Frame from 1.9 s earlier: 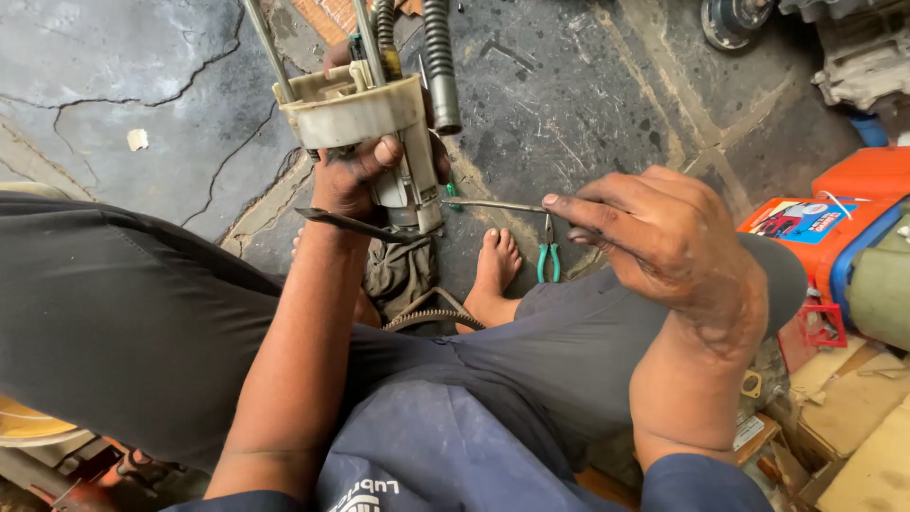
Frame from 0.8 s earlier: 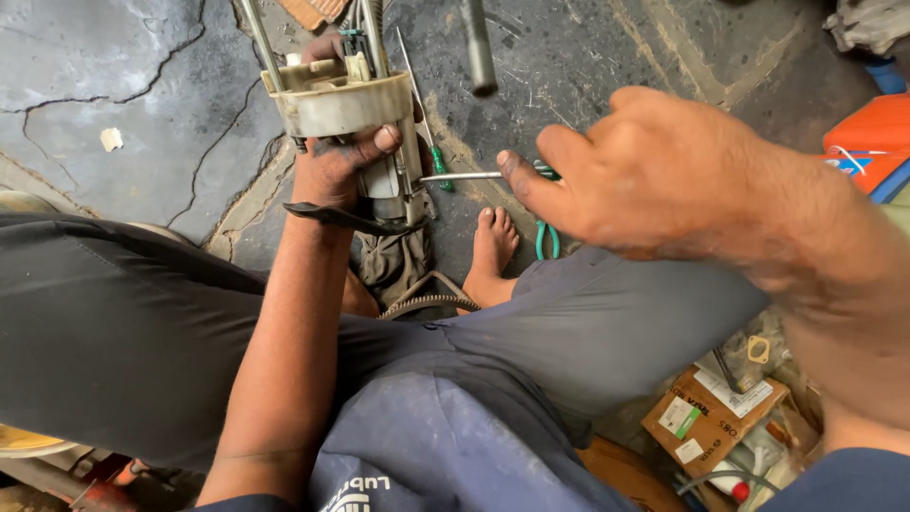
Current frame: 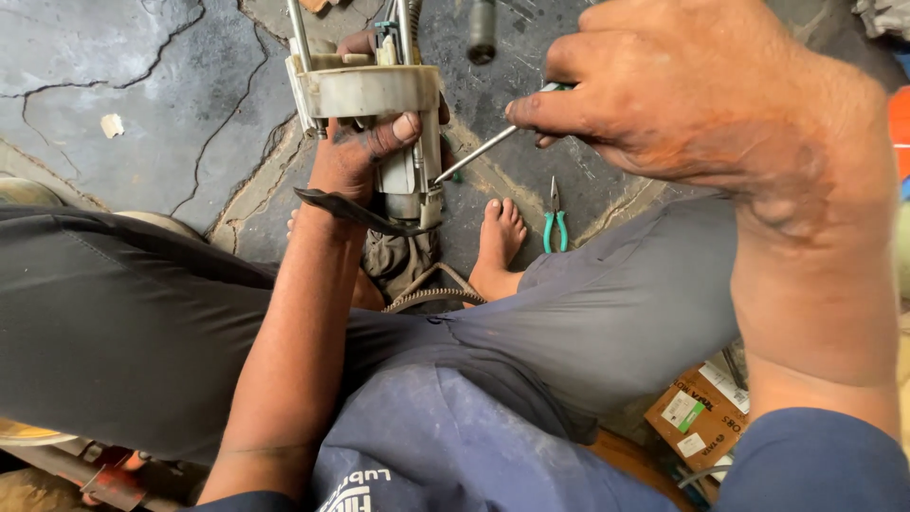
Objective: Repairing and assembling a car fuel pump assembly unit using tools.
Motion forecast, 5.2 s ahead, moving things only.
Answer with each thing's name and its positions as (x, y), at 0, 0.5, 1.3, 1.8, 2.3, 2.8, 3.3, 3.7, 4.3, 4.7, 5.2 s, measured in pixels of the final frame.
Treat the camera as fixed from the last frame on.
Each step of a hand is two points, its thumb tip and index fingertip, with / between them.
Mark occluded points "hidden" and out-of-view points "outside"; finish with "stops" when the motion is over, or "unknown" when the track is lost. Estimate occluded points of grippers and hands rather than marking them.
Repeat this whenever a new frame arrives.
fuel pump assembly: (381, 107) (389, 110) (374, 85) (384, 91) (398, 89) (406, 88) (403, 77) (426, 86) (445, 74) (384, 91) (369, 94)
large green-handled screwdriver: (515, 128) (509, 141) (504, 122) (483, 130) (518, 96) (552, 54) (549, 59) (563, 60) (520, 17) (400, 38) (350, 45)
left hand: (413, 131)/(404, 65) (418, 136)/(396, 49) (397, 100)/(361, 56) (409, 109)/(372, 81) (421, 115)/(408, 70) (426, 112)/(424, 58) (424, 101)/(423, 68) (413, 125)/(413, 7) (478, 154)/outside (425, 80)/(400, 22) (368, 64)/(363, 51)
right hand: (590, 132)/(527, 112) (526, 147)/(571, 118) (563, 121)/(522, 108) (526, 127)/(510, 103) (518, 139)/(523, 84) (573, 35)/outside (581, 31)/outside (599, 17)/outside (486, 39)/outside (359, 83)/(355, 20) (356, 66)/outside

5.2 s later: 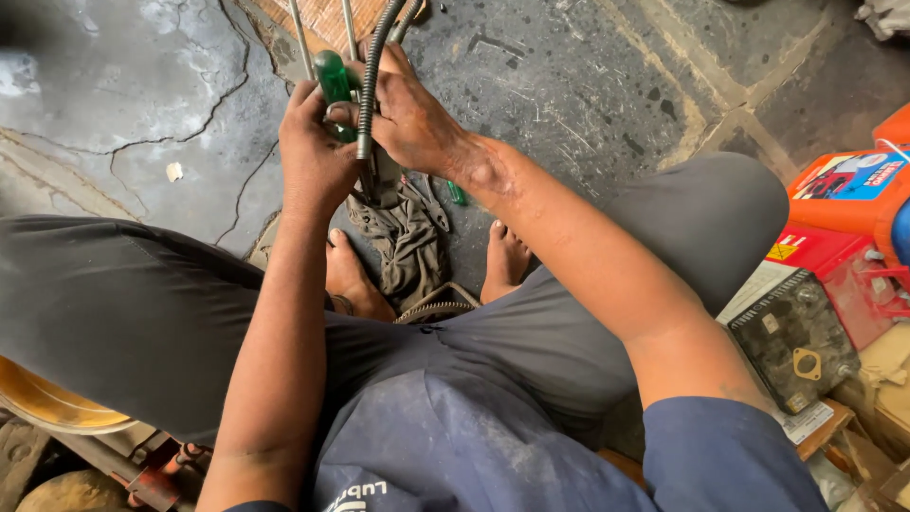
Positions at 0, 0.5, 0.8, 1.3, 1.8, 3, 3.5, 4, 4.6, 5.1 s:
fuel pump assembly: (355, 135) (393, 144) (371, 132) (354, 123) (389, 148) (384, 144) (372, 141) (360, 132) (386, 110) (393, 118)
large green-handled screwdriver: (337, 97) (362, 68) (340, 48) (314, 47) hidden (270, 165) (320, 145) (279, 231) (117, 280) (117, 280)
left hand: (354, 112)/(351, 103) (421, 169)/(377, 79) (418, 151)/(349, 72) (388, 139)/(337, 68) (408, 164)/(381, 83) (386, 126)/(369, 80) (379, 126)/(369, 79) (375, 123)/(362, 83) (361, 100)/(358, 72) (379, 80)/(355, 69)
right hand: (341, 113)/(333, 61) (373, 43)/(349, 30) (358, 26)/(343, 28) (363, 6)/(351, 18) unknown

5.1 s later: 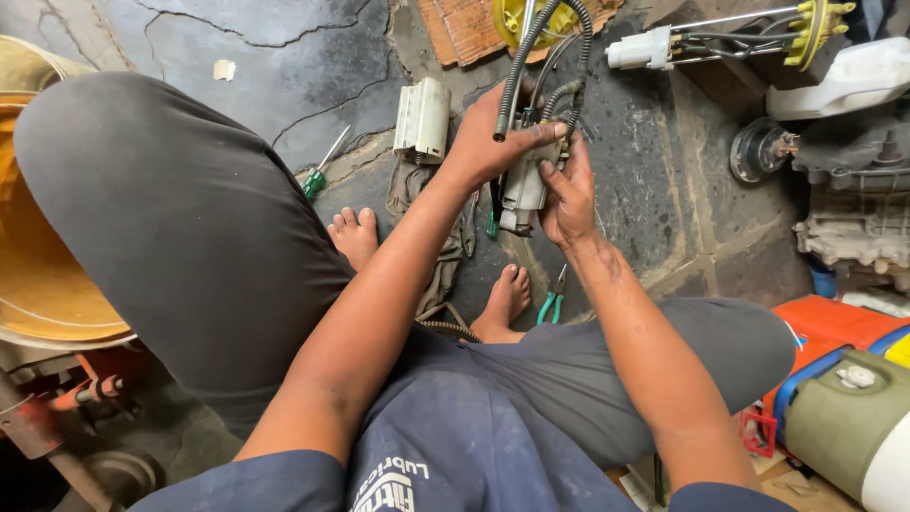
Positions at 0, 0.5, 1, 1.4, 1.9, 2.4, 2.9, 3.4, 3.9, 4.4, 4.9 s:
fuel pump assembly: (535, 156) (536, 149) (526, 155) (541, 157) (530, 171) (540, 164) (507, 240) (541, 264) (545, 265) (600, 157) (555, 202)
large green-handled screwdriver: (321, 171) (321, 171) (371, 195) (400, 179) (601, 65) (527, 210) (576, 137) (642, 180) (664, 220) (746, 278) outside
left hand: (557, 127)/(536, 103) (538, 99)/(536, 98) (499, 99)/(512, 115) (529, 95)/(533, 116) (537, 104)/(530, 147) (542, 125)/(532, 166) (514, 188)/(517, 177) (520, 240)/(551, 192) (556, 248)/(568, 134) (587, 231)/(583, 141) (553, 208)/(560, 156)
right hand: (543, 161)/(556, 120) (472, 196)/(467, 164) (342, 244)/(326, 230) (452, 361)/(433, 349) (586, 187)/(614, 149) (507, 232)/(493, 190) (519, 172)/(523, 124) (550, 183)/(561, 134) (605, 234)/(646, 189) (607, 259)/(648, 218) (562, 264)/(580, 216)

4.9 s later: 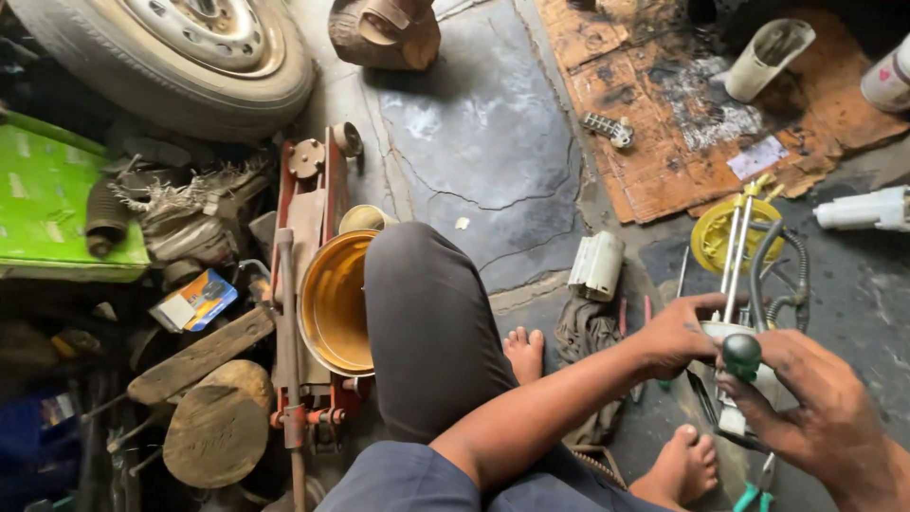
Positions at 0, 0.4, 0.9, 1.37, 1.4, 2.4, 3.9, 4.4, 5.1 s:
fuel pump assembly: (739, 348) (733, 340) (717, 340) (717, 339) (717, 340) (707, 341) (711, 286) (717, 271) (711, 279)
large green-handled screwdriver: (739, 363) (754, 372) (748, 338) (747, 332) (746, 332) (694, 276) (625, 247) (621, 258) (618, 249)
left hand: (734, 352)/(745, 306) (742, 340)/(747, 314) (729, 319)/(732, 313) (726, 310)/(728, 307) (725, 310)/(727, 306) (695, 310)/(705, 306) (686, 279)/(704, 267) (697, 273)/(706, 252) (690, 274)/(704, 253)
right hand: (727, 390)/(737, 342) (737, 396)/(744, 356) (713, 367)/(718, 354) (712, 364)/(712, 342) (712, 363)/(711, 341) (685, 342)/(687, 329) (722, 285)/(727, 248) (743, 282)/(736, 254) (720, 275)/(705, 249)

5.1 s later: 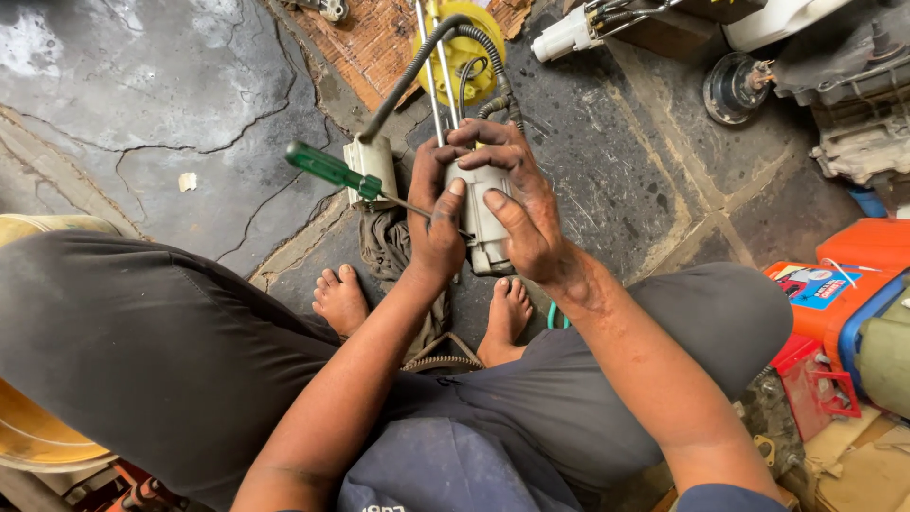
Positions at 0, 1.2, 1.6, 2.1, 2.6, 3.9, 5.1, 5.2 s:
fuel pump assembly: (481, 192) (494, 345) (494, 342) (494, 320) (413, 233) (389, 228) (386, 212) (374, 208)
large green-handled screwdriver: (370, 186) (445, 264) (456, 266) (430, 246) (381, 196) hidden (315, 214) (293, 206)
long thin green screwdriver: (454, 204) (454, 204) (454, 204) (454, 204) (454, 204) (636, 363) (487, 390) (492, 387)
left hand: (459, 188)/(465, 150) (507, 345)/(519, 303) (510, 342)/(520, 297) (477, 285)/(498, 290) (377, 218)/(412, 200) (348, 204)/(405, 173) (331, 227)/(346, 180) (327, 223)/(337, 187)
right hand: (487, 196)/(460, 168) (443, 273)/(421, 199) (455, 282)/(439, 209) (520, 232)/(540, 169) unknown

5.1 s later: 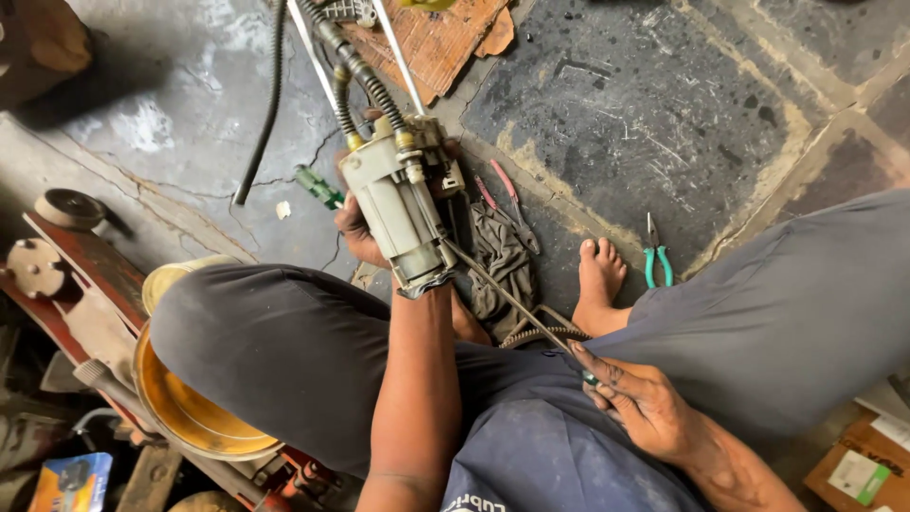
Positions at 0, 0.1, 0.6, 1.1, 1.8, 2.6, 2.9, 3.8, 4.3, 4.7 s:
fuel pump assembly: (391, 178) (380, 178) (372, 177) (363, 177) (388, 179) (457, 163) (459, 163) (537, 129) (508, 147) (481, 155)
large green-handled screwdriver: (330, 196) (310, 195) (300, 207) (289, 196) (309, 191) (365, 190) (370, 192) (332, 187) (339, 236) (384, 251)
long thin green screwdriver: (537, 324) (544, 320) (519, 315) (547, 302) (693, 237) (526, 198) (527, 203) (531, 233) (531, 233) hidden
left hand: (348, 204)/(348, 159) (344, 201)/(343, 167) (330, 210)/(326, 172) (327, 198)/(321, 158) (343, 194)/(353, 174) (415, 176)/(423, 155) (433, 171)/(431, 145) (384, 186)/(389, 168) (376, 193)/(355, 215) (463, 182)/(434, 110)
right hand: (602, 389)/(575, 349) (612, 387)/(583, 344) (572, 382)/(550, 338) (620, 357)/(581, 313) (720, 290)/(704, 246) (527, 171)/(529, 145) (500, 255)/(497, 168) (573, 202)/(547, 160) (551, 220)/(530, 167) (523, 228)/(507, 163)

